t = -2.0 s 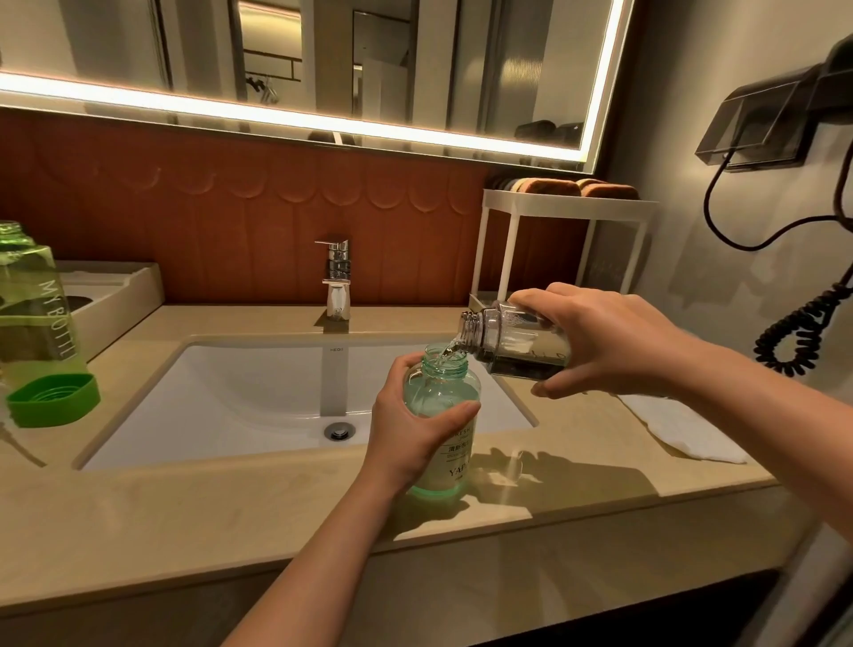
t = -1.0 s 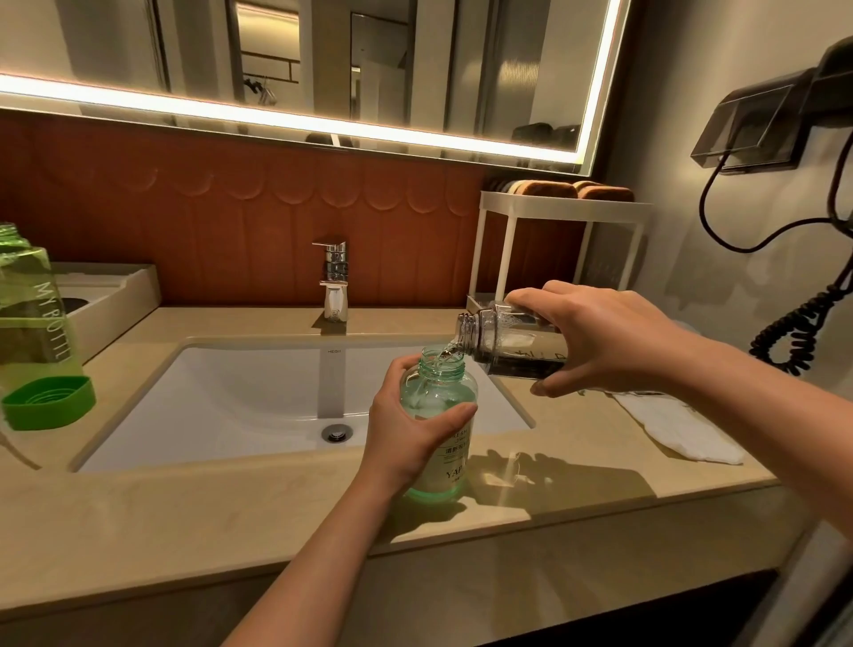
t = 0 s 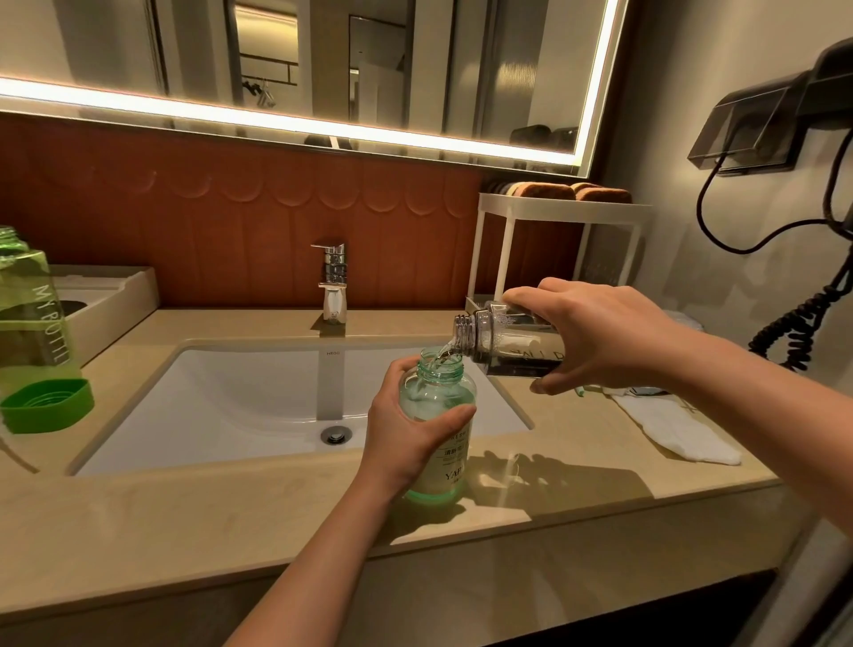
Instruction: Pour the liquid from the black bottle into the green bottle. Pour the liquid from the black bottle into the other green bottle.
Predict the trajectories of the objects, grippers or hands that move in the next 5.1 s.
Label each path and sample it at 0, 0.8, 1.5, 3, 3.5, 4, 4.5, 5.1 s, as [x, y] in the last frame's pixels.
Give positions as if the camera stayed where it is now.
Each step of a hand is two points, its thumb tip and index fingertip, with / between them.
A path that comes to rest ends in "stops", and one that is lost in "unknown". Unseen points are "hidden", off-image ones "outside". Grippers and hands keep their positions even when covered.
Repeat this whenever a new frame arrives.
translucent black water bottle: [565, 344] [565, 341] [554, 355] [670, 342] [674, 339] [684, 346] [703, 344] [717, 350]
green soap bottle with green liquid: [437, 430] [437, 430] [437, 430] [542, 353] [534, 337] [532, 331] [533, 323] [533, 323]
left hand: [475, 415]/[439, 363] [475, 417]/[439, 366] [476, 415]/[439, 364] [573, 342]/[536, 305] [560, 326]/[526, 300] [560, 321]/[505, 292] [634, 316]/[599, 268] [621, 323]/[574, 286]
right hand: [517, 381]/[488, 283] [520, 380]/[488, 284] [508, 390]/[487, 291] [646, 315]/[664, 297] [654, 313]/[669, 301] [662, 323]/[676, 308] [670, 319]/[693, 302] [684, 331]/[705, 313]

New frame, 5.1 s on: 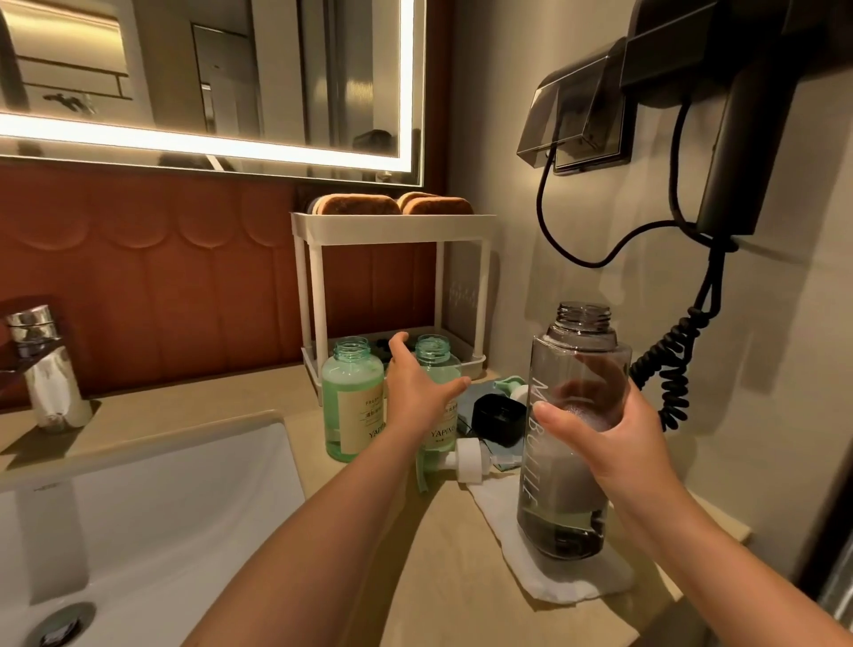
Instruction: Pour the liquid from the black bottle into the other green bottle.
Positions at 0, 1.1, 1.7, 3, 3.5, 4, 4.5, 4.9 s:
translucent black water bottle: [573, 434] outside outside [402, 620] [398, 597] [401, 588] [404, 575] [410, 564]
green soap bottle with pale liquid: [432, 399] outside outside outside outside outside outside outside
left hand: [469, 375]/[407, 329] outside/[181, 605] outside/[143, 625] outside/[158, 599] outside/[149, 602] outside/[156, 599] outside/[151, 599] outside/[144, 608]
right hand: [522, 414]/[554, 369] outside/[439, 529] outside/[323, 490] outside/[229, 435] outside/[225, 431] outside/[223, 432] outside/[218, 429] outside/[223, 425]

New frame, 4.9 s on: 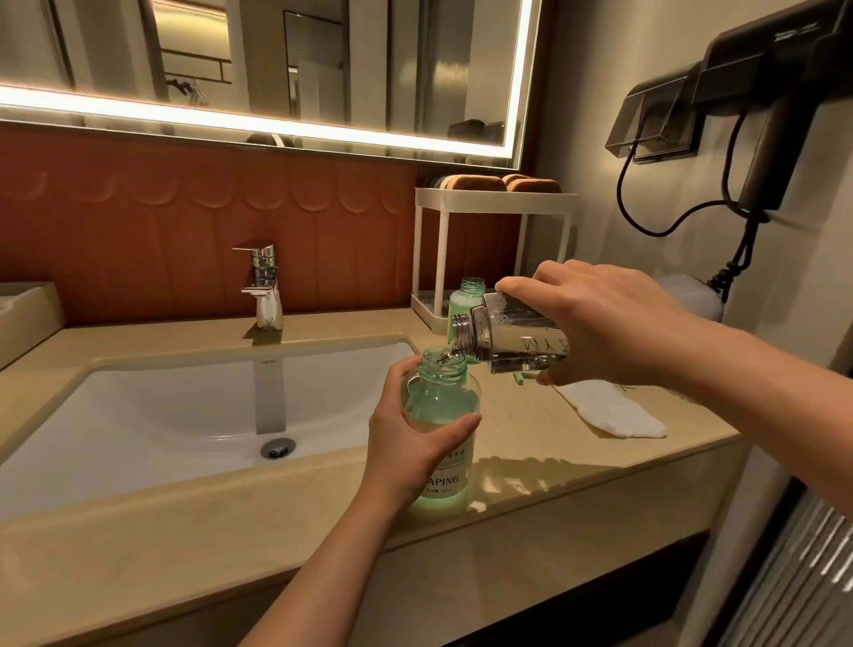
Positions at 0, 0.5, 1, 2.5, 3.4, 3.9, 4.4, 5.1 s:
translucent black water bottle: [570, 328] [581, 323] [575, 320] [575, 282] [557, 252] [545, 239] [561, 286] [570, 278]
green soap bottle with pale liquid: [441, 426] [441, 427] [440, 427] [441, 427] [440, 428] [441, 430] [447, 427] [481, 394]
left hand: [481, 421]/[435, 360] [483, 422]/[435, 360] [482, 423]/[435, 360] [482, 423]/[437, 360] [482, 425]/[437, 362] [478, 424]/[438, 362] [484, 421]/[441, 359] [517, 385]/[477, 332]
right hand: [527, 379]/[489, 274] [529, 375]/[488, 269] [528, 372]/[484, 268] [518, 351]/[464, 257] [505, 313]/[432, 264] [493, 298]/[422, 262] [506, 364]/[452, 266] [539, 290]/[560, 241]

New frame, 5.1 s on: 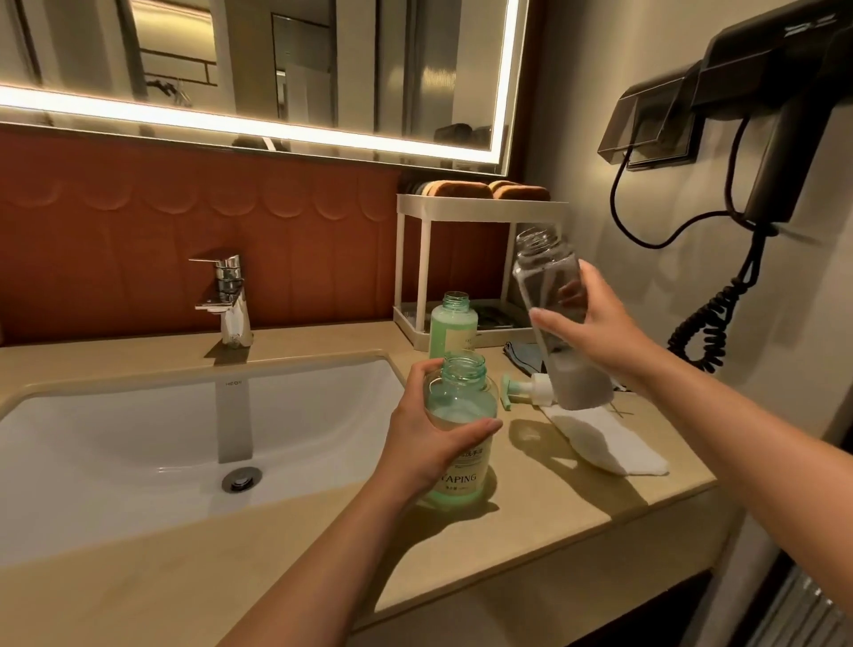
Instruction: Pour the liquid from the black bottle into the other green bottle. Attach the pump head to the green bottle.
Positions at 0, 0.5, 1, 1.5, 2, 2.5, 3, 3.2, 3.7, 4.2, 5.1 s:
translucent black water bottle: [562, 320] [502, 292] [494, 314] [507, 297] stops
green and white pump head: [538, 390] [538, 390] [538, 390] [537, 389] [526, 361] [565, 232] [518, 250] [487, 295] [471, 335] [471, 351] [475, 356]
right hand: [526, 311]/[549, 256] [499, 276]/[532, 258] [494, 307]/[524, 290] [519, 389]/[524, 354] [520, 373]/[509, 345] [557, 224]/[555, 210] [510, 242]/[506, 232] [477, 296]/[472, 278] [457, 345]/[453, 313] [450, 340]/[445, 319] [471, 348]/[451, 332]

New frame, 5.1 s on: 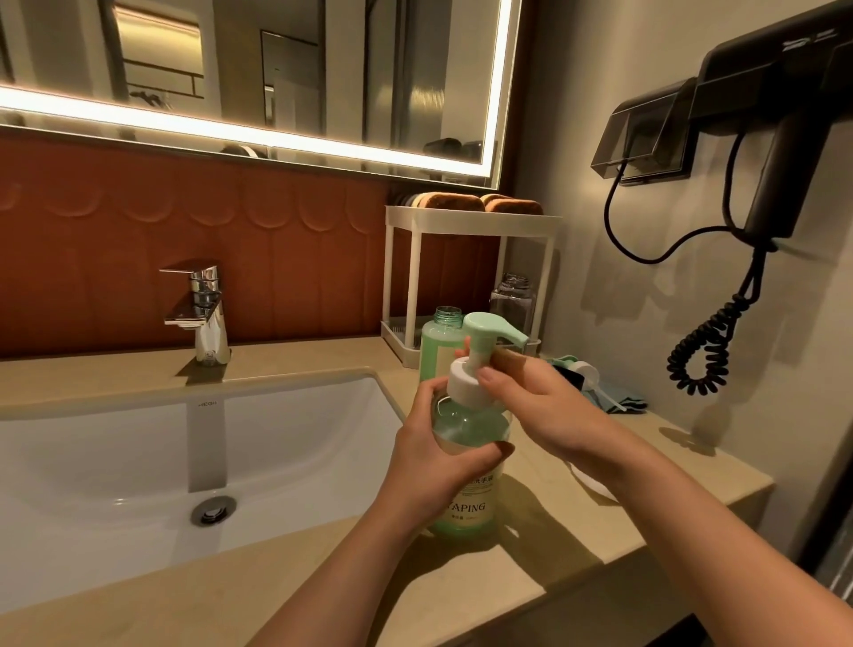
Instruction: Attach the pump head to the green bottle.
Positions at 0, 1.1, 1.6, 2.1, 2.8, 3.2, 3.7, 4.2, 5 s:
green soap bottle with pale liquid: [468, 462] [470, 462] [471, 462] [472, 463] [472, 464] [474, 464] [473, 465] [476, 466] [482, 477]
green and white pump head: [473, 378] [475, 372] [476, 378] [474, 379] [476, 379] [477, 377] [478, 374] [483, 377] [494, 390]
left hand: [509, 445]/[468, 379] [513, 447]/[463, 375] [508, 449]/[470, 382] [509, 450]/[471, 382] [514, 451]/[472, 386] [513, 453]/[470, 380] [512, 451]/[466, 371] [513, 453]/[473, 379] [524, 473]/[496, 394]
right hand: [469, 368]/[446, 351] [416, 381]/[460, 344] [457, 374]/[463, 353] [464, 379]/[449, 343] [475, 379]/[468, 353] [467, 361]/[455, 337] [428, 374]/[448, 328] [443, 378]/[456, 340] [460, 413]/[442, 388]

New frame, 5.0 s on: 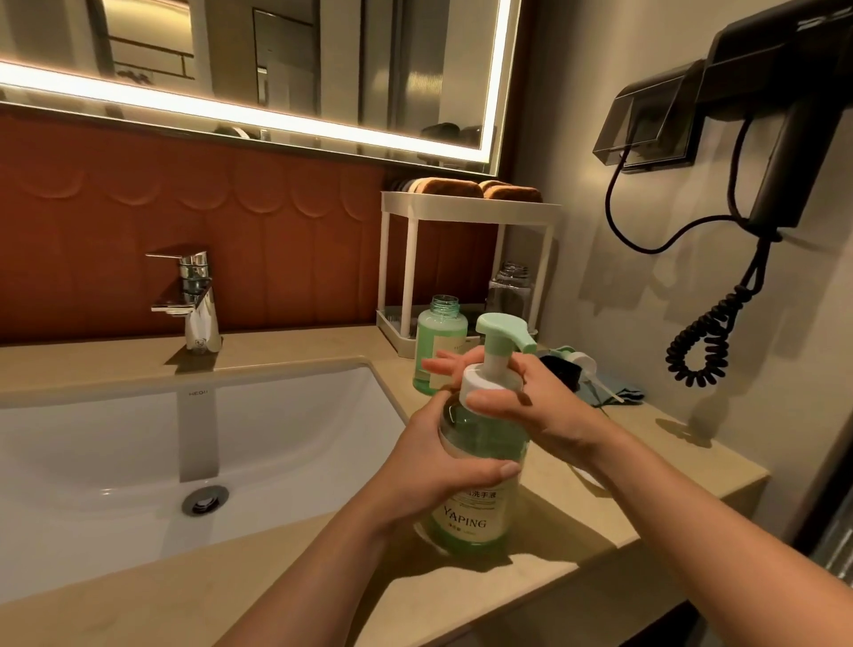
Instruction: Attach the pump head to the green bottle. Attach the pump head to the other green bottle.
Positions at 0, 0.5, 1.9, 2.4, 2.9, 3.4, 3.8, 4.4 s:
green soap bottle with green liquid: [439, 343] [439, 343] [444, 349] [470, 376] [475, 377] [478, 376] [476, 382] [474, 419]
green soap bottle with pale liquid: [478, 470] [477, 468] [395, 348] [428, 356] [439, 339] stops
green and white pump head: [492, 382] [490, 375] [396, 295] [435, 303] [444, 296] stops
green and white pump head: [581, 365] [581, 365] [581, 365] [581, 365] [581, 365] [582, 359] [584, 350] [572, 298]
left hand: [522, 466]/[494, 385] [524, 461]/[482, 377] [422, 322]/[388, 302] [449, 315]/[413, 299] [447, 318]/[424, 314] [526, 367]/[475, 320] [513, 371]/[472, 329] [517, 411]/[471, 352]
right hand: [457, 405]/[438, 379] [443, 366]/[456, 373] [426, 332]/[452, 303] [444, 362]/[480, 321] [526, 322]/[520, 322] [562, 344]/[593, 359] [565, 345]/[589, 357] [565, 276]/[557, 292]

